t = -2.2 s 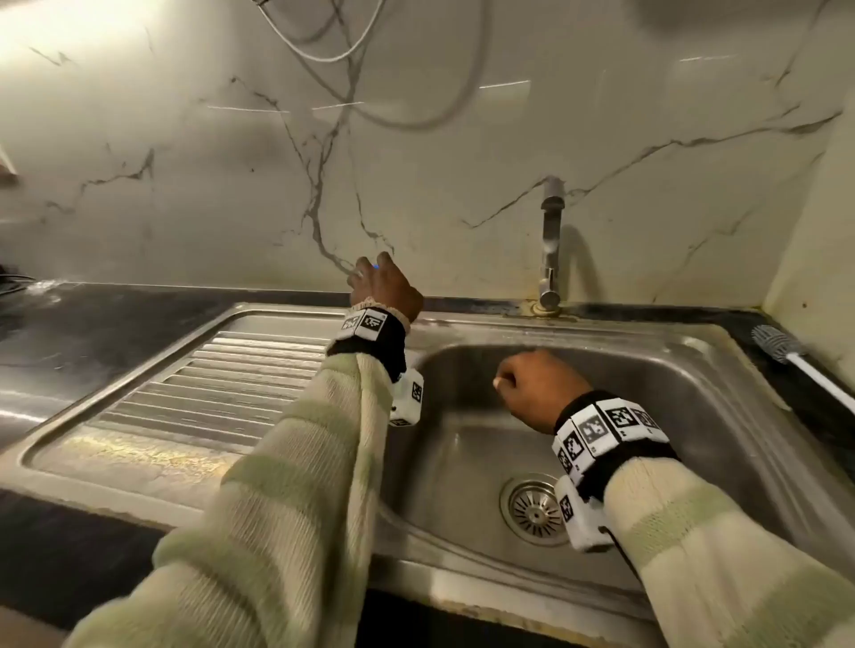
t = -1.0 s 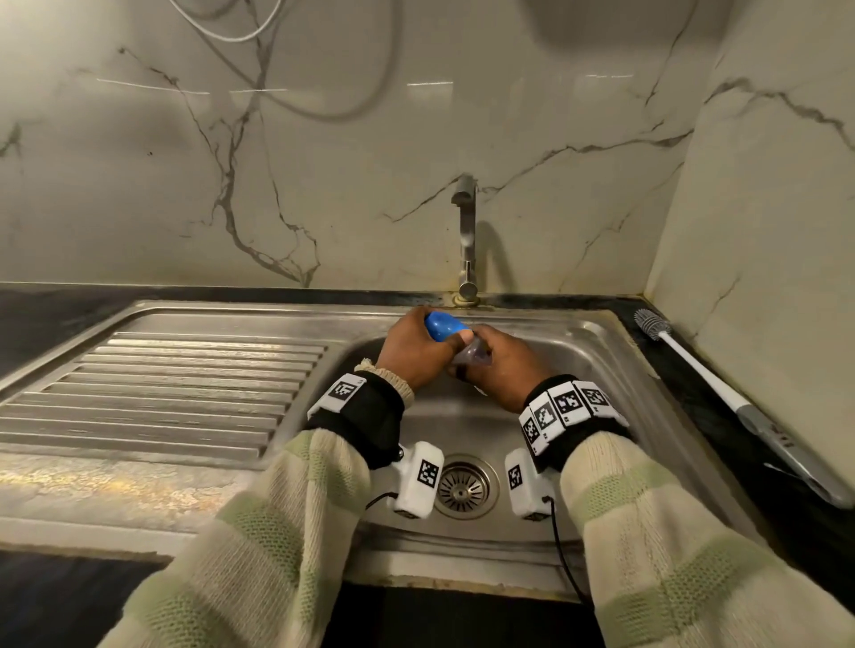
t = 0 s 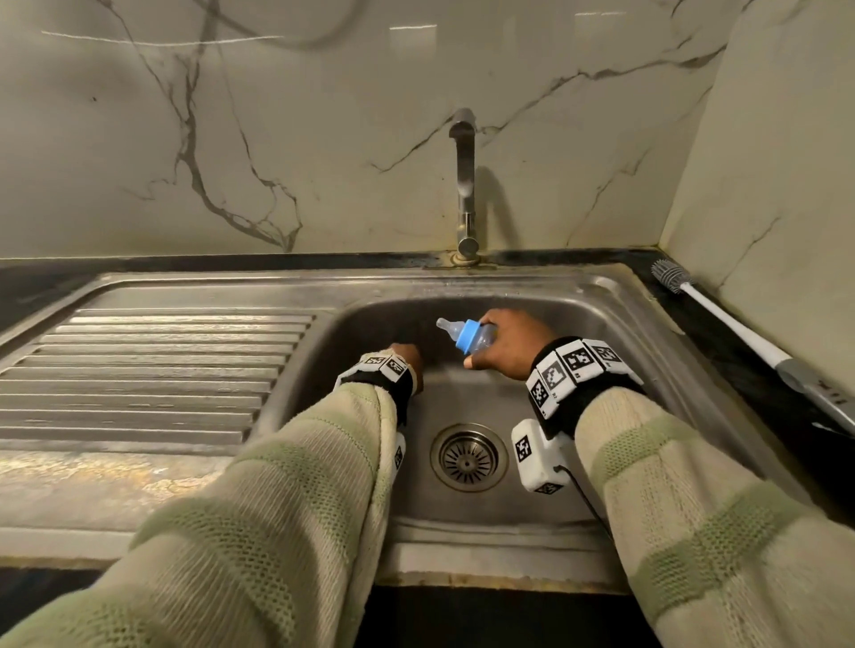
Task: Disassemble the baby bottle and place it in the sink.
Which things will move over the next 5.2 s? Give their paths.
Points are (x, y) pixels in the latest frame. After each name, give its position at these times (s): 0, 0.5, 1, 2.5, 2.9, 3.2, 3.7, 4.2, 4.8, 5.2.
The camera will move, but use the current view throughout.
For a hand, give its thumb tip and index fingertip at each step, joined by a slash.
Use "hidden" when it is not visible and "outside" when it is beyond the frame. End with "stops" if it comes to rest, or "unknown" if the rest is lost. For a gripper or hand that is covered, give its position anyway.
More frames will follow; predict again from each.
clear baby bottle body: (486, 341) (493, 332) (488, 333) (490, 320) (483, 333) (476, 339) (474, 341) (482, 358) (534, 393) (538, 396)
blue bottle cap: (398, 365) (397, 408) stops
blue screw ring: (468, 335) (474, 327) (478, 296) (453, 339) (425, 378) (406, 403) (398, 404) (404, 380) (411, 372) (422, 370)
clear bottle nipple: (449, 326) (455, 314) (455, 282) (442, 354) hidden hidden hidden hidden hidden hidden
left hand: (412, 385)/(414, 376) (429, 344)/(416, 337) (474, 291)/(464, 270) (464, 307)/(457, 323) (430, 370)/(396, 375) (403, 417)/(390, 406) (404, 404)/(391, 396) (409, 374)/(404, 376) (419, 352)/(412, 359) (436, 355)/(422, 361)
right hand: (465, 365)/(477, 332) (466, 356)/(481, 331) (457, 324)/(462, 304) (469, 351)/(488, 315) (463, 359)/(485, 322) (459, 365)/(478, 329) (455, 366)/(475, 337) (467, 378)/(479, 344) (527, 403)/(542, 391) (515, 394)/(537, 374)

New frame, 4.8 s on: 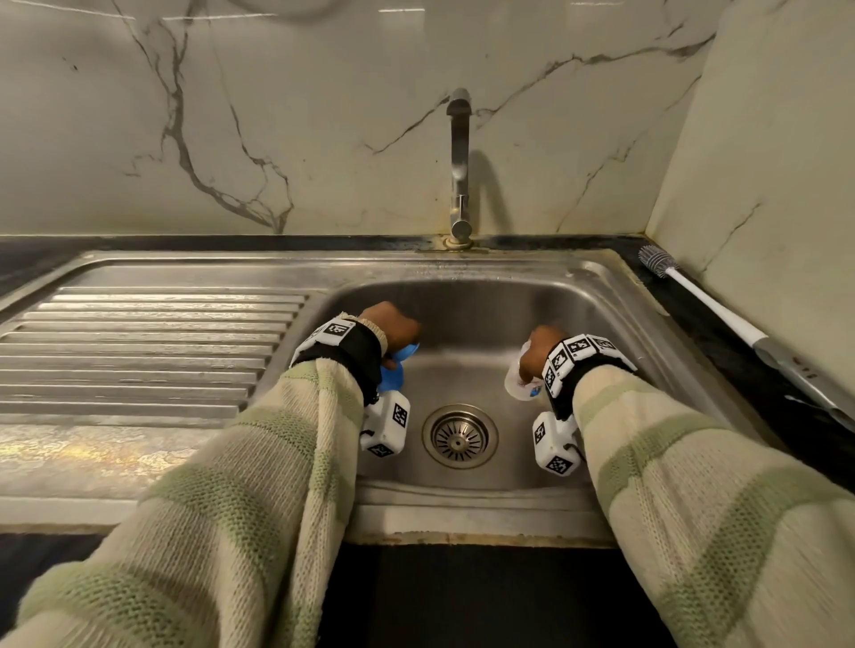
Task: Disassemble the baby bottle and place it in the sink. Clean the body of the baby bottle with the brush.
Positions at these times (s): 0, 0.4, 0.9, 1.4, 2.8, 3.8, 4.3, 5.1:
blue screw ring: (405, 351) (416, 349) (480, 286) (473, 287) (444, 379) stops
white and grey bottle brush: (748, 333) (748, 333) (748, 333) (748, 333) (748, 333) (748, 333) (696, 302) (613, 253)
left hand: (412, 333)/(405, 341) (429, 336)/(414, 341) (463, 287)/(469, 283) (457, 284)/(454, 283) (397, 399)/(389, 397) (406, 311)/(393, 313) (479, 274)/(475, 292) (453, 273)/(450, 296)
right hand: (517, 382)/(532, 371) (505, 374)/(526, 355) (454, 308)/(462, 281) (456, 306)/(459, 292) (453, 389)/(447, 374) (466, 308)/(471, 302) (638, 238)/(657, 246) (629, 255)/(633, 260)

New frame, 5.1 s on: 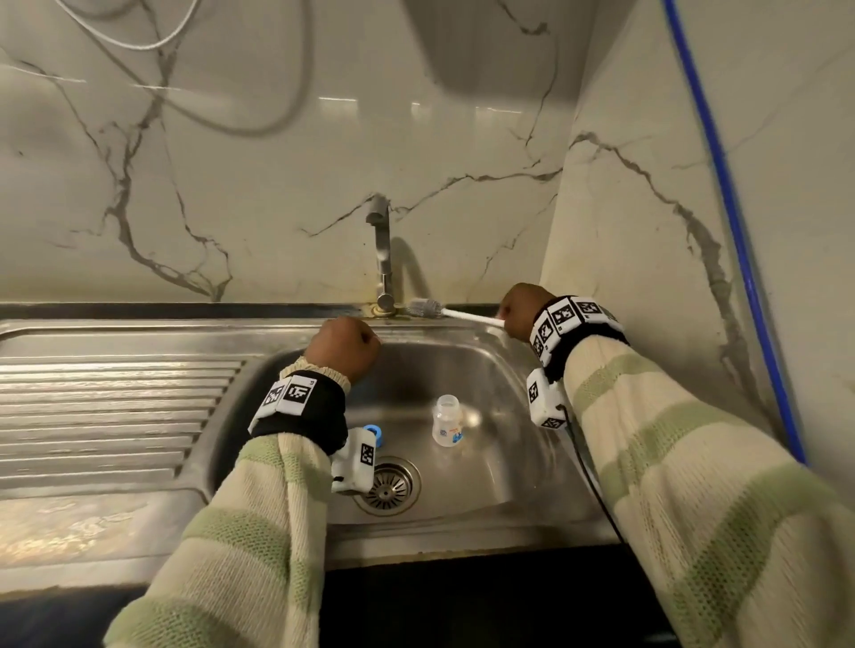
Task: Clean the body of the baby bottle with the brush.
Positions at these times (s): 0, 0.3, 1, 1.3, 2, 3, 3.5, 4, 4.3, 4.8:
clear baby bottle body: (448, 422) (448, 422) (446, 420) (440, 415) (303, 327) (255, 311) (223, 315) (220, 317) (240, 322) (256, 314)
white and grey bottle brush: (501, 323) (415, 323) (432, 345) (428, 353) (406, 349) (390, 340) (393, 351) (384, 355) (387, 347) (370, 353)
left hand: (374, 341)/(371, 360) (324, 344)/(326, 360) (442, 414)/(434, 393) (444, 413)/(431, 392) (304, 305)/(286, 322) (221, 288)/(229, 310) (178, 293)/(201, 309) (201, 284)/(199, 305) (241, 299)/(222, 321) (250, 296)/(243, 308)
right hand: (509, 326)/(513, 329) (402, 329)/(392, 322) (420, 346)/(414, 343) (417, 354)/(411, 348) (395, 352)/(390, 345) (392, 344)/(380, 346) (397, 354)/(383, 348) (385, 363)/(372, 348) (384, 360)/(372, 333) (368, 359)/(358, 343)

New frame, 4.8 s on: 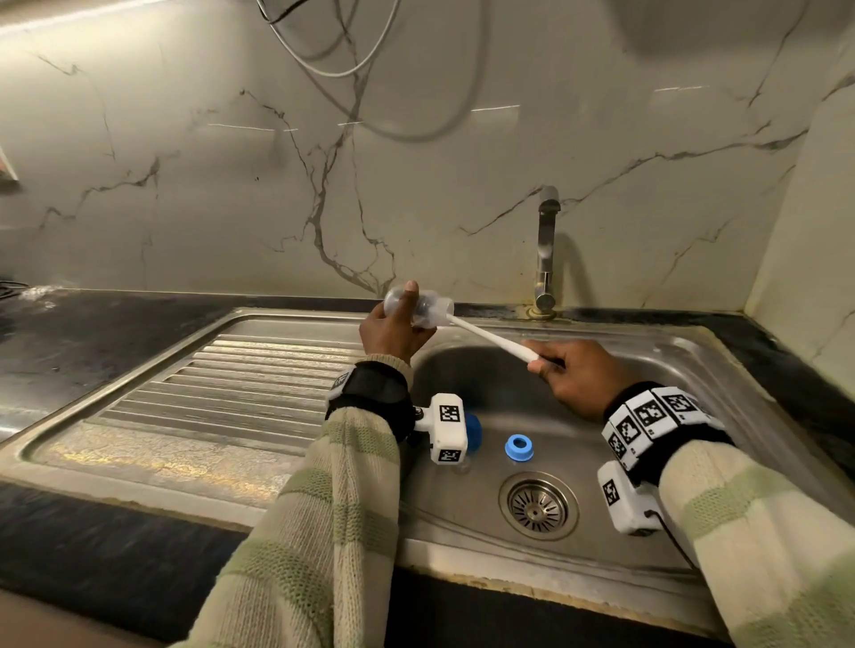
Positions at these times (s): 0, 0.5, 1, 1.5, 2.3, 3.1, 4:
clear baby bottle body: (421, 307) (427, 306) (445, 329) (451, 339) (439, 326) (474, 330) (494, 329)
white and grey bottle brush: (530, 355) (539, 357) (562, 372) (580, 378) (550, 364) (598, 373) (617, 353)
left hand: (417, 290)/(409, 302) (413, 288)/(415, 302) (435, 303)/(434, 318) (438, 317)/(437, 328) (426, 302)/(427, 326) (463, 302)/(460, 327) (475, 306)/(478, 325)
right hand: (531, 361)/(519, 343) (539, 364)/(526, 343) (558, 377)/(540, 357) (580, 389)/(558, 364) (553, 376)/(538, 354) (597, 381)/(579, 358) (620, 361)/(596, 342)

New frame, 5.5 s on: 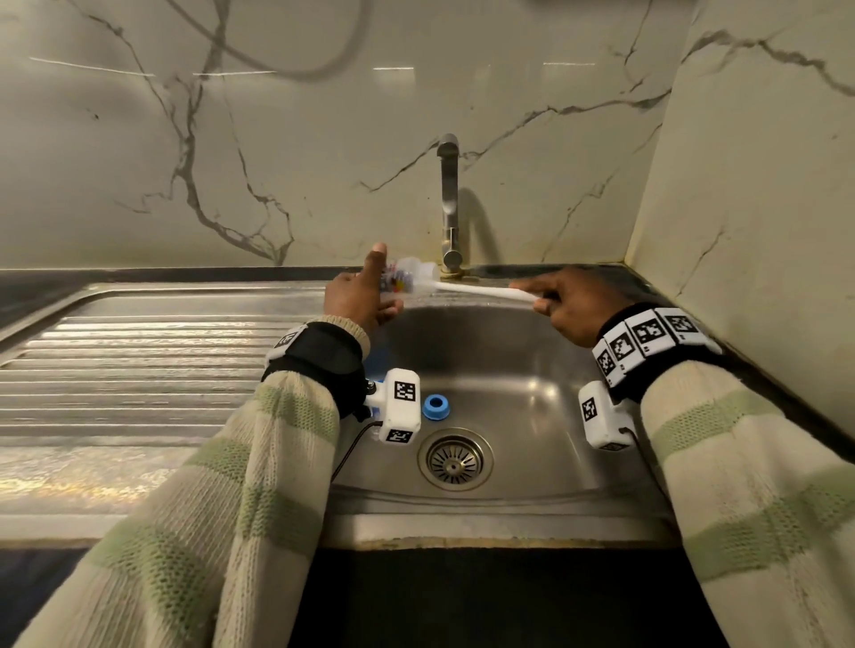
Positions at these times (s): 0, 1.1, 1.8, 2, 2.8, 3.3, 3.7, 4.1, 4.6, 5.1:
clear baby bottle body: (406, 278) (410, 283) (396, 278) (405, 288) (397, 272) (390, 279) (390, 281) (380, 267) (381, 272) (378, 262)
left hand: (382, 243)/(384, 274) (388, 246)/(379, 275) (376, 245)/(373, 273) (384, 249)/(380, 278) (378, 240)/(376, 267) (376, 243)/(379, 269) (373, 246)/(376, 279) (359, 241)/(360, 261) (356, 244)/(359, 262) (360, 248)/(362, 245)
right hand: (535, 301)/(511, 284) (545, 305)/(519, 286) (526, 305)/(500, 284) (552, 298)/(523, 280) (536, 300)/(514, 285) (525, 305)/(502, 290) (542, 296)/(512, 276) (534, 290)/(512, 280) (532, 292)/(517, 299) (527, 293)/(523, 308)

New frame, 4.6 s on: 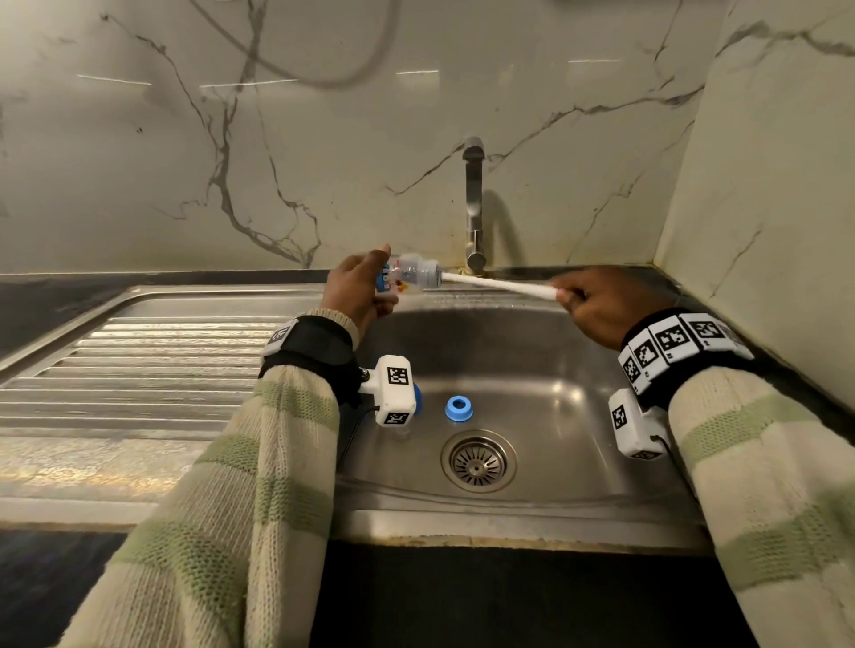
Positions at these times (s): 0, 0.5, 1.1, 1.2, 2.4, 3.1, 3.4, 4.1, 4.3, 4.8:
clear baby bottle body: (406, 274) (404, 265) (403, 281) (401, 287) (403, 291) (383, 279) (389, 260) (374, 285) (385, 283) (377, 284)
white and grey bottle brush: (552, 293) (545, 299) (550, 286) (550, 278) (547, 296) (530, 269) (536, 300) (558, 275) (532, 293) (525, 304)
left hand: (382, 246)/(385, 264) (386, 251)/(388, 248) (380, 246)/(380, 271) (383, 252)/(380, 289) (377, 251)/(391, 276) (349, 249)/(362, 275) (364, 217)/(361, 228) (349, 246)/(359, 278) (362, 245)/(367, 268) (363, 246)/(367, 262)
right hand: (558, 294)/(542, 301) (552, 295)/(549, 309) (549, 294)/(538, 291) (557, 284)/(541, 272) (543, 297)/(538, 304) (538, 275)/(526, 266) (538, 287)/(539, 316) (555, 279)/(551, 281) (530, 292)/(520, 287) (523, 298)/(520, 309)

